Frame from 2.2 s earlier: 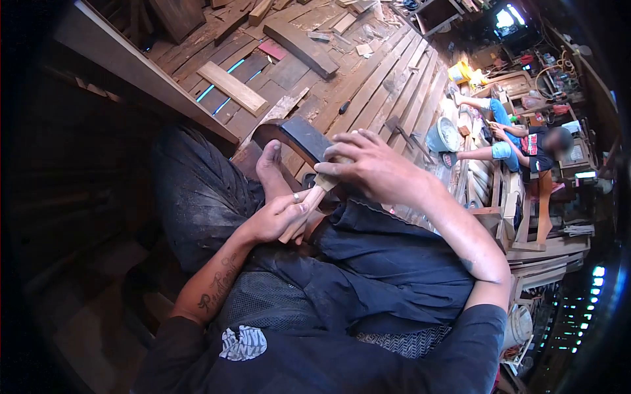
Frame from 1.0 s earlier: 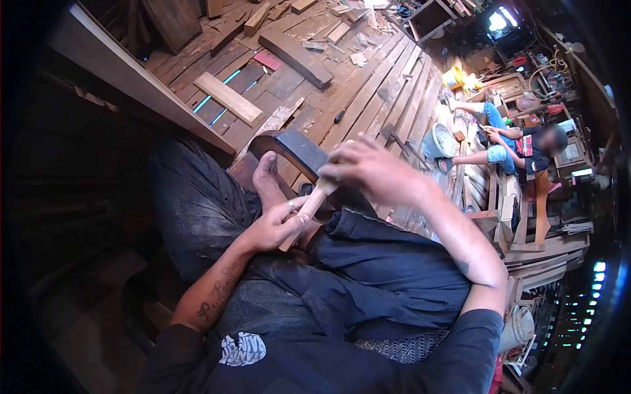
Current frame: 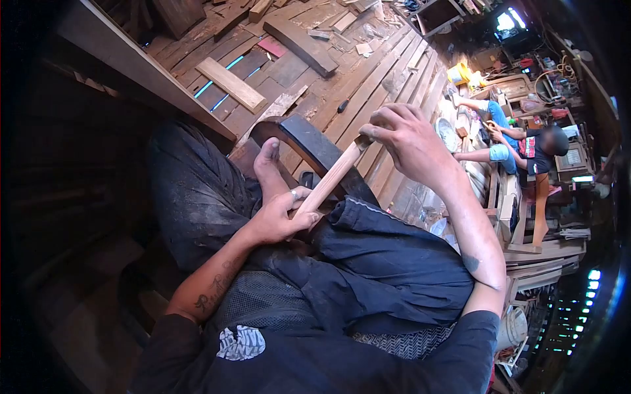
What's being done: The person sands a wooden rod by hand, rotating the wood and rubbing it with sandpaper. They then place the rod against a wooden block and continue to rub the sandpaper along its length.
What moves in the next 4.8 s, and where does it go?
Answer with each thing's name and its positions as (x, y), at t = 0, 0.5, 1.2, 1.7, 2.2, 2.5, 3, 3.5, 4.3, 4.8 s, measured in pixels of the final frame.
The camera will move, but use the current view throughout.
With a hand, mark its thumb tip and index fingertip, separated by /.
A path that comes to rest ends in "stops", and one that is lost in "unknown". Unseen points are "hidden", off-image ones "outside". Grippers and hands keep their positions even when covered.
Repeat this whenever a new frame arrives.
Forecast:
folded piece of sandpaper: (364, 140) (352, 158) (345, 162) (343, 162) (335, 166) (337, 167) (340, 174) (353, 151) (341, 163) (341, 166)
right hand: (389, 139)/(366, 128) (372, 155)/(351, 151) (371, 154)/(347, 152) (365, 160)/(340, 156) (356, 163)/(335, 162) (355, 165)/(334, 162) (357, 163)/(333, 164) (371, 151)/(348, 147) (362, 156)/(341, 157) (362, 162)/(338, 162)

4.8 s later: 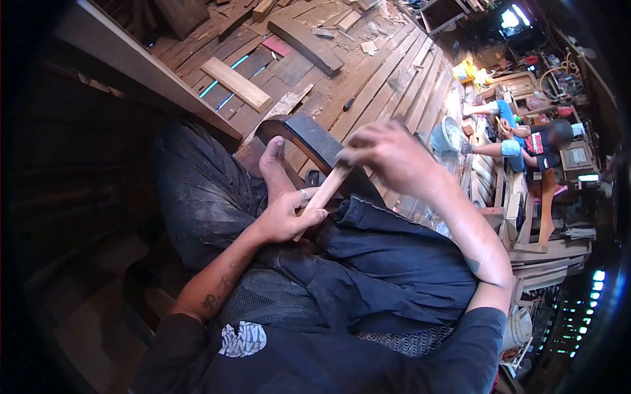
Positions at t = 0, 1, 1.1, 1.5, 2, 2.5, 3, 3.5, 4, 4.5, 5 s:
folded piece of sandpaper: (345, 164) (330, 186) (341, 165) (349, 156) (340, 170) (346, 160) (346, 157) (360, 151) (340, 163) (326, 163) (350, 131)
left hand: (323, 215)/(326, 195) (323, 216)/(327, 196) (323, 215)/(326, 198) (322, 211)/(326, 196) (321, 211)/(325, 197) (320, 210)/(325, 196) (320, 211)/(325, 194) (322, 213)/(329, 196) (320, 210)/(325, 195) (317, 203)/(322, 190) (313, 202)/(320, 190)
right hand: (366, 160)/(343, 159) (358, 177)/(332, 174) (362, 160)/(338, 158) (371, 151)/(348, 147) (360, 161)/(338, 159) (365, 155)/(341, 155) (366, 151)/(343, 150) (371, 151)/(359, 143) (348, 176)/(339, 155) (340, 169)/(341, 156) (354, 149)/(354, 133)

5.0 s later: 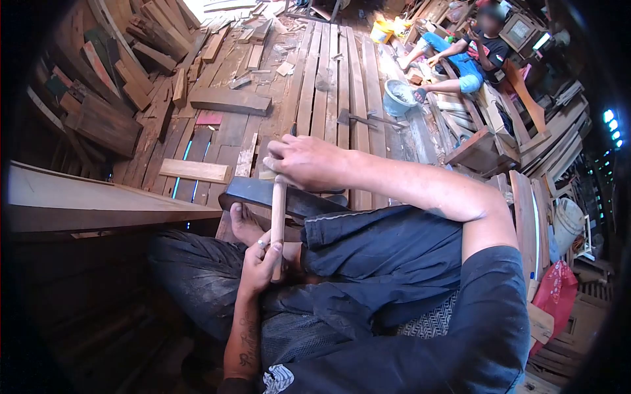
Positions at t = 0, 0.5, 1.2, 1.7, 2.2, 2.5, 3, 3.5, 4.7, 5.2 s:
light wooden rod: (279, 213) (278, 215) (274, 213) (275, 219) (271, 219) (270, 218) (253, 234) (253, 231) (264, 241) (255, 236)
folded piece of sandpaper: (268, 172) (267, 195) (262, 183) (265, 210) (271, 219) (270, 220) (258, 219) (267, 175) (261, 268) (263, 214)
left hand: (277, 244)/(282, 230) (276, 242)/(281, 229) (271, 240)/(279, 231) (271, 239)/(282, 235) (268, 238)/(275, 228) (258, 238)/(265, 228) (253, 261)/(254, 246) (253, 260)/(255, 250) (267, 276)/(266, 265) (256, 273)/(260, 267)
right hand: (279, 185)/(274, 171) (281, 203)/(276, 193) (283, 193)/(272, 180) (281, 203)/(260, 199) (288, 210)/(265, 211) (287, 210)/(263, 210) (270, 225)/(257, 216) (268, 213)/(256, 208) (275, 257)/(261, 258) (280, 221)/(262, 222)

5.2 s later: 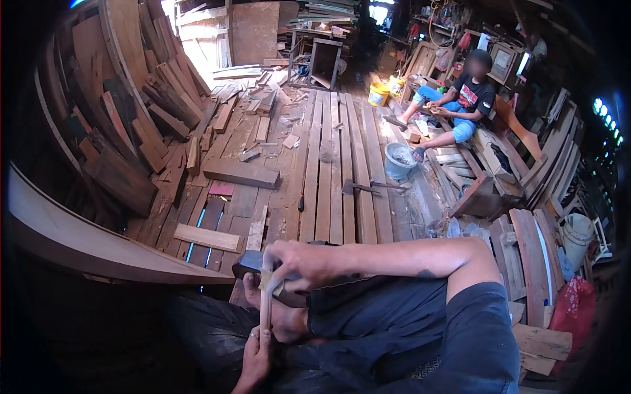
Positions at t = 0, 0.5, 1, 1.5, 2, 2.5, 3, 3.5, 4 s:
folded piece of sandpaper: (272, 284) (276, 261) (266, 266) (266, 289) (266, 259) (258, 302) (264, 261) (270, 274) (268, 300)
left hand: (267, 333)/(271, 328) (280, 345)/(265, 321) (278, 344)/(262, 317) (276, 344)/(262, 319) (270, 342)/(261, 316) (269, 340)/(273, 323) (272, 342)/(267, 322) (266, 340)/(258, 322) (270, 340)/(262, 328)
right hand: (287, 289)/(272, 290) (294, 256)/(286, 253) (283, 282)/(269, 265) (282, 293)/(265, 286) (284, 271)/(273, 265) (275, 300)/(268, 292) (286, 266)/(263, 264) (297, 279)/(268, 282) (291, 301)/(269, 301)

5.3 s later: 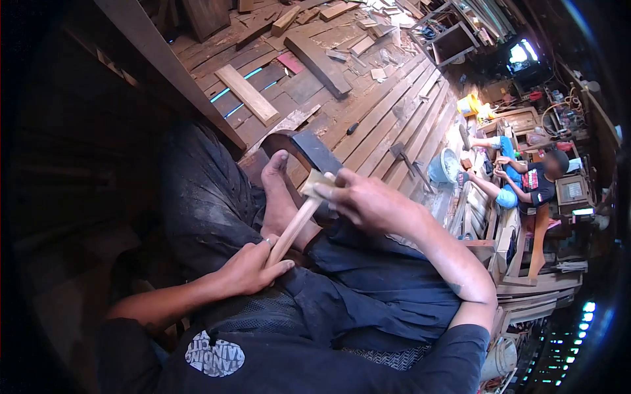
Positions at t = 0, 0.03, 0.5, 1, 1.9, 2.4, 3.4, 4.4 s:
light wooden rod: (296, 225) (296, 224) (301, 219) (310, 215) (314, 217) (314, 216) (312, 218) (307, 218)
folded piece of sandpaper: (317, 186) (316, 189) (310, 210) (340, 192) (361, 171) (332, 209) (339, 187) (339, 167)
left hand: (292, 264)/(281, 251) (293, 262)/(282, 249) (280, 243)/(286, 230) (287, 247)/(291, 220) (296, 256)/(295, 255) (294, 253)/(295, 248) (295, 257)/(300, 247) (289, 250)/(291, 256)
right hand: (342, 205)/(318, 188) (341, 208)/(317, 191) (333, 226)/(311, 211) (356, 209)/(336, 186) (380, 186)/(365, 168) (355, 227)/(335, 207) (357, 204)/(341, 181) (350, 187)/(346, 173)

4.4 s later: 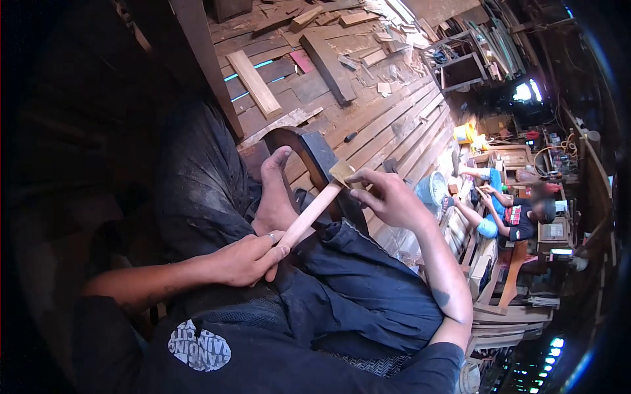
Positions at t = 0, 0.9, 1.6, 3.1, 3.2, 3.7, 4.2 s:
light wooden rod: (307, 218) (307, 216) (310, 212) stops
folded piece of sandpaper: (345, 173) (321, 190) (315, 200) (333, 198) (363, 177) (340, 202) (349, 191)
right hand: (353, 194)/(351, 180) (335, 211)/(328, 194) (336, 220)/(327, 208) (351, 213)/(353, 210) (364, 200)/(366, 199) (352, 218)/(352, 212) (359, 210)/(351, 196)

